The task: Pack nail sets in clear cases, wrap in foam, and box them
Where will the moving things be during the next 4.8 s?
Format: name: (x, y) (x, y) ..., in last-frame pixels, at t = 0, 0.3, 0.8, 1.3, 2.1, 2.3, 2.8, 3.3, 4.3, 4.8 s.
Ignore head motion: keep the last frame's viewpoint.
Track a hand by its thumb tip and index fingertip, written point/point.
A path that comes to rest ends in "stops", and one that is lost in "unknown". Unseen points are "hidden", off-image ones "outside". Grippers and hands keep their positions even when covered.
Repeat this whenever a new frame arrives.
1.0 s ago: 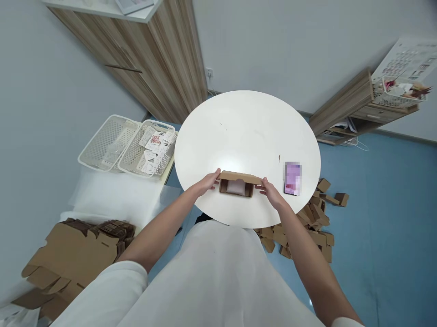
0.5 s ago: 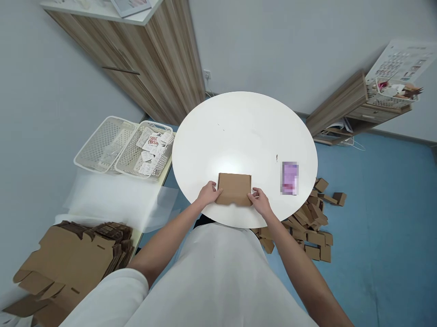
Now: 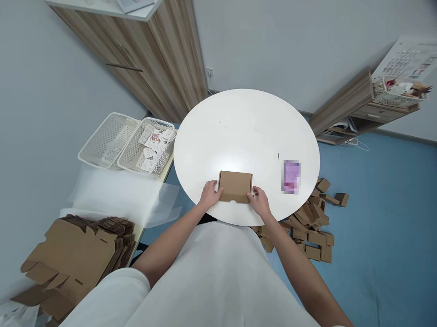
small brown cardboard box: (235, 186) (234, 186) (238, 184) (237, 187) (236, 187) (237, 189) (230, 198) (228, 200) hidden hidden
left hand: (221, 189)/(217, 181) (222, 202)/(218, 182) (226, 184)/(225, 180) (225, 184)/(223, 176) (221, 185)/(219, 179) (222, 188)/(220, 182) (219, 202)/(217, 189) (218, 200)/(217, 186) (346, 265)/(335, 245) (290, 220)/(284, 213)
right hand: (250, 194)/(253, 187) (245, 204)/(251, 186) (257, 184)/(254, 181) (256, 181)/(256, 194) (253, 189)/(254, 181) (253, 192)/(253, 183) (242, 208)/(247, 199) (239, 209)/(249, 201) unknown

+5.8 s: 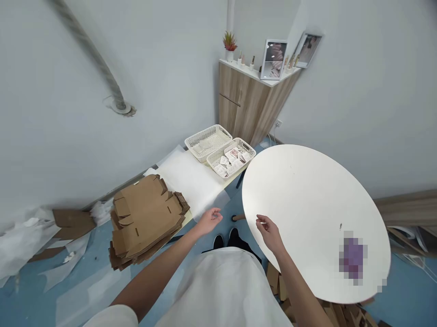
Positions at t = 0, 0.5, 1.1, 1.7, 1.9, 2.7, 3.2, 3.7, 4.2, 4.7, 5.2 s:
white card of green press-on nails: hidden hidden (230, 170) (222, 160) (223, 165) (270, 216) (312, 239) (318, 244) (327, 248) (309, 238) (268, 205)
left hand: (223, 216)/(222, 211) (219, 188)/(218, 184) (227, 174)/(227, 173) (218, 160)/(218, 159) (219, 165)/(221, 168) (269, 209)/(271, 211) (309, 231)/(304, 223) (317, 235)/(314, 232) (321, 245)/(317, 236) (301, 243)/(307, 225) (263, 210)/(265, 198)
right hand: (258, 222)/(257, 217) (237, 186)/(235, 183) (234, 169)/(232, 170) (227, 158)/(229, 159) (228, 166)/(228, 165) (288, 223)/(289, 214) (324, 253)/(323, 244) (326, 262)/(325, 241) (341, 253)/(333, 248) (319, 243)/(314, 235) (269, 215)/(275, 204)

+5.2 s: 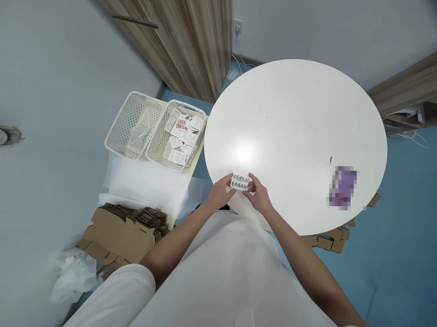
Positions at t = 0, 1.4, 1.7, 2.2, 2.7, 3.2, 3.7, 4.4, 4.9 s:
white card of green press-on nails: (240, 182) (222, 156) stops
left hand: (235, 190)/(235, 174) (219, 169)/(217, 153) (218, 170)/(217, 153) (215, 187)/(214, 174) (222, 222)/(221, 207) (190, 238)/(190, 223) (161, 233)/(163, 218) (131, 161)/(132, 155) unknown
right hand: (244, 192)/(249, 174) (221, 168)/(231, 153) (221, 169)/(231, 155) (235, 193)/(238, 182) (251, 223)/(249, 214) (216, 227)/(215, 216) (180, 231)/(181, 221) (139, 146)/(140, 142) (141, 136)/(144, 128)

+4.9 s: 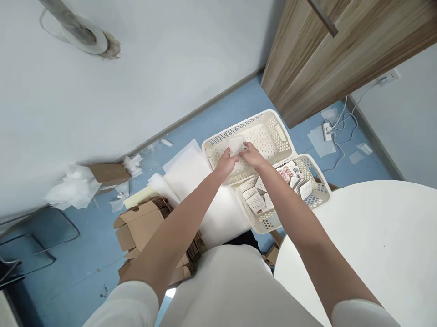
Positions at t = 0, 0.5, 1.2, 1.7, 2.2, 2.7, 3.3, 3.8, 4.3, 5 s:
clear hinged plastic case: (236, 146) (237, 148) (262, 302) outside outside outside outside outside (324, 305) (328, 302)
right hand: (240, 154)/(243, 142) (242, 159)/(245, 149) outside outside outside outside outside outside outside/(334, 320) outside/(334, 318)

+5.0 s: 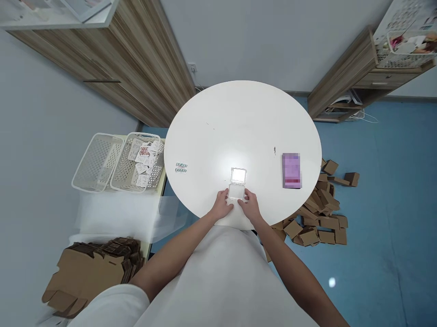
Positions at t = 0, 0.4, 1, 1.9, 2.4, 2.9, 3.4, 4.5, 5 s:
white card of green press-on nails: (181, 167) (181, 167) (182, 168) (180, 171) (210, 189) (235, 195) (237, 193) (237, 195) (229, 200)
clear hinged plastic case: (237, 185) (237, 183) (237, 183) (237, 183) (237, 183) (237, 183) (237, 184) (237, 189) (229, 192)
left hand: (233, 205)/(230, 189) (210, 205)/(209, 191) (177, 175)/(179, 161) (177, 178)/(178, 164) (204, 197)/(206, 179) (230, 203)/(231, 187) (231, 200)/(233, 185) (231, 200)/(233, 193) (219, 201)/(221, 193)
right hand: (240, 200)/(245, 189) (230, 197)/(233, 183) (187, 174)/(189, 162) (185, 177)/(187, 165) (217, 198)/(216, 179) (240, 204)/(241, 188) (243, 200)/(241, 185) (245, 200)/(243, 186) (245, 194)/(242, 186)

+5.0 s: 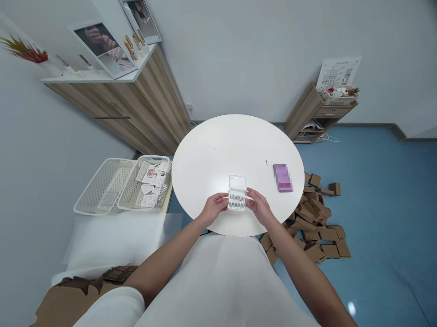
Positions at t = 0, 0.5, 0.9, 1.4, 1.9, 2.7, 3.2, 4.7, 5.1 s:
white card of green press-on nails: (237, 201) (220, 211) (213, 210) (214, 211) (228, 211) (214, 204) (185, 188) (183, 178) (183, 178)
clear hinged plastic case: (237, 193) (222, 204) (212, 209) (213, 211) (228, 211) (213, 204) (185, 188) (183, 178) (183, 178)
left hand: (229, 201)/(229, 197) (210, 209)/(212, 204) (201, 210)/(204, 206) (207, 219)/(211, 223) (220, 218)/(217, 226) (209, 216)/(206, 204) (184, 195)/(181, 188) (181, 202)/(177, 196) (176, 237)/(175, 232)
right hand: (250, 193)/(245, 189) (233, 198)/(231, 192) (223, 210)/(224, 199) (221, 220)/(228, 206) (233, 217)/(235, 207) (218, 208)/(224, 200) (187, 194)/(195, 185) (190, 198)/(195, 187) (193, 214)/(193, 209)

